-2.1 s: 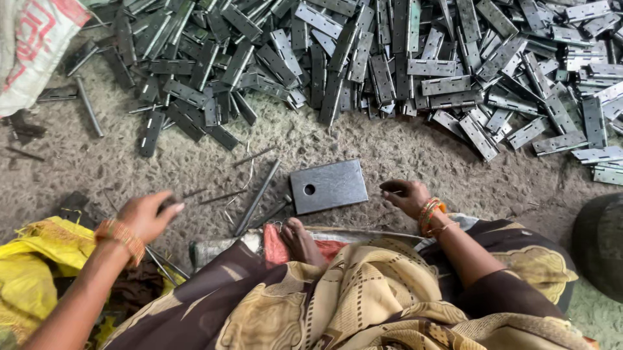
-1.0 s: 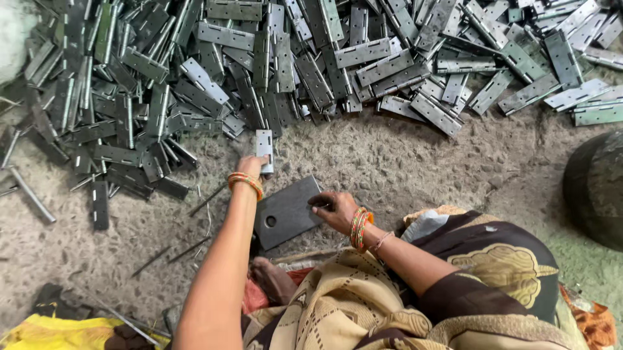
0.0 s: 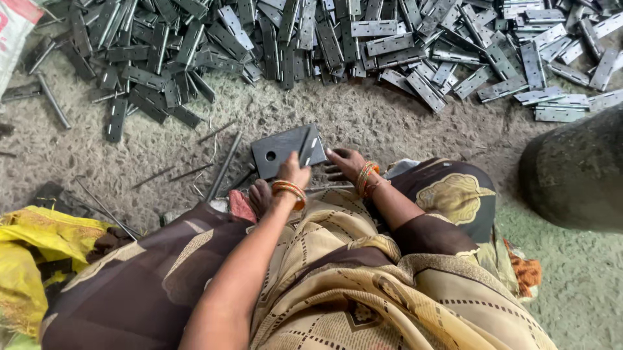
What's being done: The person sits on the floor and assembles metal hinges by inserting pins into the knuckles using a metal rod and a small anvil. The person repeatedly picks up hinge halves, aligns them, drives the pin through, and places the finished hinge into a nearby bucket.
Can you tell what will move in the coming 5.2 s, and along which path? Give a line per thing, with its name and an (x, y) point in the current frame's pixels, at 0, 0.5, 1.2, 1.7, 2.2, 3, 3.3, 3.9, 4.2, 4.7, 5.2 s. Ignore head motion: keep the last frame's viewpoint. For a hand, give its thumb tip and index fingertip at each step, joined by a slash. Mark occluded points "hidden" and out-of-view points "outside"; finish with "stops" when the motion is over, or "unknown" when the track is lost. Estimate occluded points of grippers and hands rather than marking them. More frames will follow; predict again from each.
steel butt hinge: (308, 148) (336, 162) hidden hidden hidden hidden hidden hidden hidden hidden hidden
steel butt hinge: hidden hidden hidden hidden hidden (280, 81) (277, 103) (305, 129) (331, 121) (318, 124) (338, 104)
left hand: (305, 166)/(298, 159) (323, 158)/(319, 157) (316, 166)/(315, 172) (309, 175)/(308, 179) (284, 139)/(278, 139) (270, 120)/(269, 114) (268, 121)/(269, 122) (296, 163)/(286, 156) (321, 151)/(313, 153) (301, 143)/(307, 145) (270, 99)/(262, 95)
right hand: (329, 151)/(327, 155) (345, 161)/(340, 152) outside (469, 101)/(472, 92) (345, 122)/(347, 114) (323, 125)/(323, 119) (322, 127)/(322, 122) (319, 141)/(321, 137) (316, 139)/(319, 142) (322, 139)/(320, 139) (329, 121)/(332, 121)

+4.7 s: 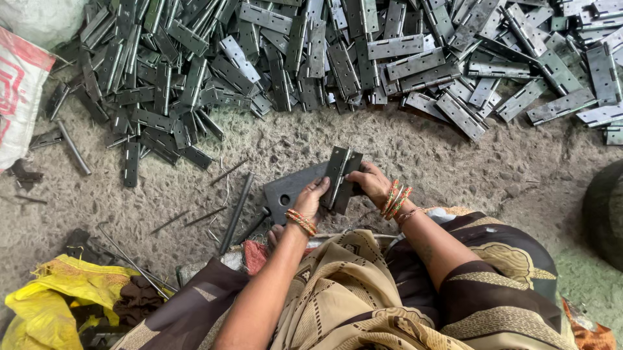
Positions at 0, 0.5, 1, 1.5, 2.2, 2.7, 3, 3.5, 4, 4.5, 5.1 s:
steel butt hinge: (340, 180) (364, 169) (362, 174) (372, 180) (373, 174) stops
steel butt hinge: hidden hidden (284, 82) (291, 152) (302, 197) (268, 161) (315, 199) (357, 212) (360, 191) (372, 181) (359, 173)
left hand: (327, 180)/(333, 181) (294, 124)/(285, 120) (292, 102)/(273, 91) (298, 154)/(298, 159) (306, 216)/(293, 207) (285, 186)/(274, 177) (319, 224)/(307, 215) (356, 215)/(351, 215) (358, 211)/(349, 209) (226, 194)/(224, 193) (234, 219)/(227, 212)
right hand: (350, 176)/(349, 173) (357, 158)/(362, 155) (357, 159)/(358, 157) (368, 174)/(378, 168) (358, 183)/(364, 169) (354, 187)/(357, 173) (350, 197)/(355, 185) (358, 184)/(347, 192) (369, 178)/(356, 187) (380, 162)/(362, 175) (345, 175)/(361, 158)

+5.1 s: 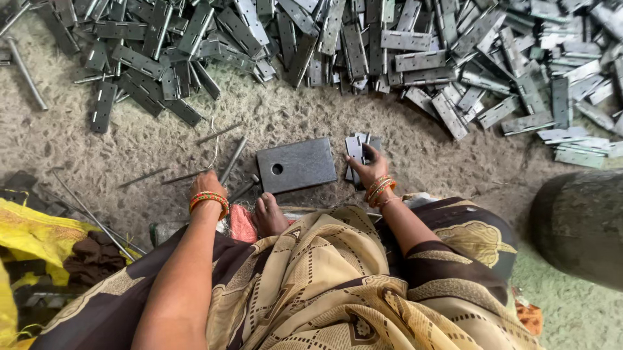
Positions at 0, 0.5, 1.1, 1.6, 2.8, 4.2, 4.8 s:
steel butt hinge: (361, 157) (340, 156) (342, 154) (342, 152) (346, 150) (337, 147) (322, 156)
long steel hex bolt: (241, 191) (241, 191) (241, 178) (241, 167) (397, 100) (313, 136) (298, 101)
left hand: (223, 188)/(216, 180) (238, 186)/(229, 176) (242, 172)/(236, 165) (235, 182)/(227, 172) (373, 119)/(372, 108) (305, 146)/(301, 146) (304, 141)/(302, 135)
right hand: (348, 158)/(365, 144) (334, 162)/(349, 141) (338, 162)/(349, 138) (338, 161)/(349, 143) (342, 156)/(347, 144) (333, 165)/(343, 149) (335, 166)/(332, 147)

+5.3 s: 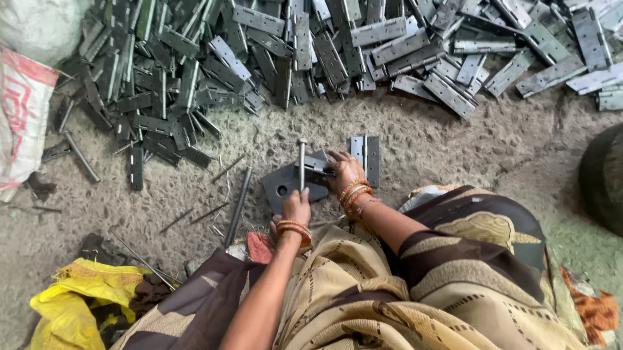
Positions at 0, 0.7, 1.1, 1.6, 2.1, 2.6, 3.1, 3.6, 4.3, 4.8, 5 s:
steel butt hinge: (365, 159) (365, 159) (365, 159) (365, 159) (365, 159) (365, 159) (365, 159) (364, 159) (372, 154) (329, 166) (323, 164)
steel butt hinge: (316, 168) (319, 172) (328, 179) (329, 183) (328, 183) (330, 183) (395, 147) (405, 157) stops
long steel hex bolt: (302, 168) (311, 176) (229, 164) (289, 171) (284, 171) (292, 192) (295, 189) (295, 187) (303, 187) (301, 177) (298, 176)
left hand: (298, 191)/(298, 196) (318, 196)/(312, 206) (256, 195)/(260, 193) (283, 209)/(279, 213) (279, 207)/(273, 204) (287, 214)/(279, 219) (293, 211)/(285, 215) (293, 210)/(286, 214) (303, 208)/(296, 214) (304, 192)/(307, 200) (304, 192)/(305, 200)
right hand: (327, 182)/(325, 170) (328, 177)/(333, 158) (338, 181)/(352, 171) (337, 186)/(354, 179) (335, 186)/(353, 180) (334, 185)/(350, 174) (401, 149)/(411, 143) (358, 186)/(384, 167) (381, 144)/(383, 138) (326, 154)/(322, 147) (320, 157)/(320, 146)

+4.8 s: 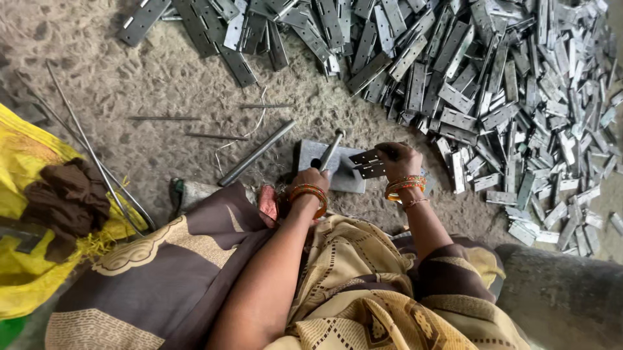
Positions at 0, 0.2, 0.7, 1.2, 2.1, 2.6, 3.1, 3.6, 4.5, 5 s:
steel butt hinge: (372, 162) (367, 157) (361, 157) (354, 157) (350, 163) (347, 175) (341, 173) (350, 169) (396, 166) (394, 170)
steel butt hinge: (415, 188) (415, 188) (415, 188) (415, 188) (415, 188) (415, 188) (415, 188) (415, 188) (415, 188) (403, 179)
long steel hex bolt: (329, 155) (328, 153) (389, 160) (531, 201) (424, 188) (378, 171) (387, 185) (339, 152) (345, 126) (357, 136)
left hand: (326, 170)/(315, 178) (325, 169)/(314, 177) (333, 154)/(317, 165) (375, 172)/(365, 168) (339, 173)/(326, 173) (318, 163)/(311, 173) (315, 176)/(299, 179) (281, 152)/(265, 152) (290, 138)/(288, 135) (325, 114)/(323, 107)
right hand: (378, 151)/(379, 143) (371, 150)/(378, 141) (362, 156)/(369, 147) (354, 161)/(359, 151) (352, 165)/(355, 157) (366, 191)/(359, 175) (359, 188)/(354, 173) (362, 180)/(369, 166) (437, 167)/(442, 159) (395, 173)/(412, 182)

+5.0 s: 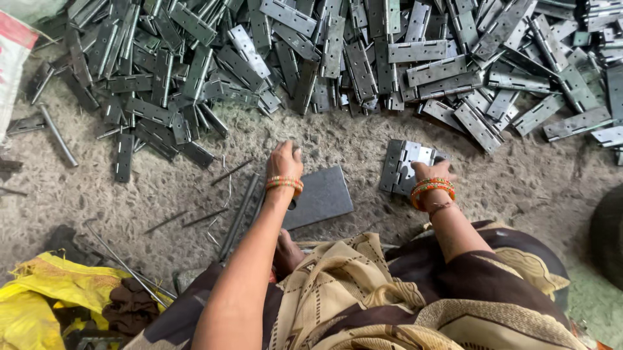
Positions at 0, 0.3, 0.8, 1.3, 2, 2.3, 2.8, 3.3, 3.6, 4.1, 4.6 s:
steel butt hinge: (423, 167) (422, 163) (415, 150) (426, 169) stops
steel butt hinge: (305, 87) (305, 87) (305, 109) (238, 85) (334, 191) (339, 184) (326, 183) (346, 174) (337, 174) (348, 180) (341, 181)
long steel hex bolt: (259, 208) (259, 208) (259, 208) (259, 208) (259, 208) (259, 208) (259, 208) (259, 208) (269, 190) (309, 179) (451, 219)
left hand: (298, 150)/(292, 146) (305, 106)/(289, 90) (310, 126)/(307, 126) (266, 125)/(254, 121) (335, 204)/(324, 195) (330, 191)/(325, 185) (304, 191)/(300, 190) (261, 198)/(253, 193) (249, 217)/(240, 209) (271, 184)/(273, 191) (308, 220)/(299, 213)
right hand: (413, 163)/(444, 162) (409, 161)/(437, 158) (399, 137)/(418, 127) (369, 140)/(373, 129) (328, 176)/(339, 173) (332, 175)/(334, 169) (331, 181)/(327, 167) (345, 174)/(351, 159) (337, 178)/(340, 168) (342, 183)/(330, 170) (338, 187)/(327, 175)

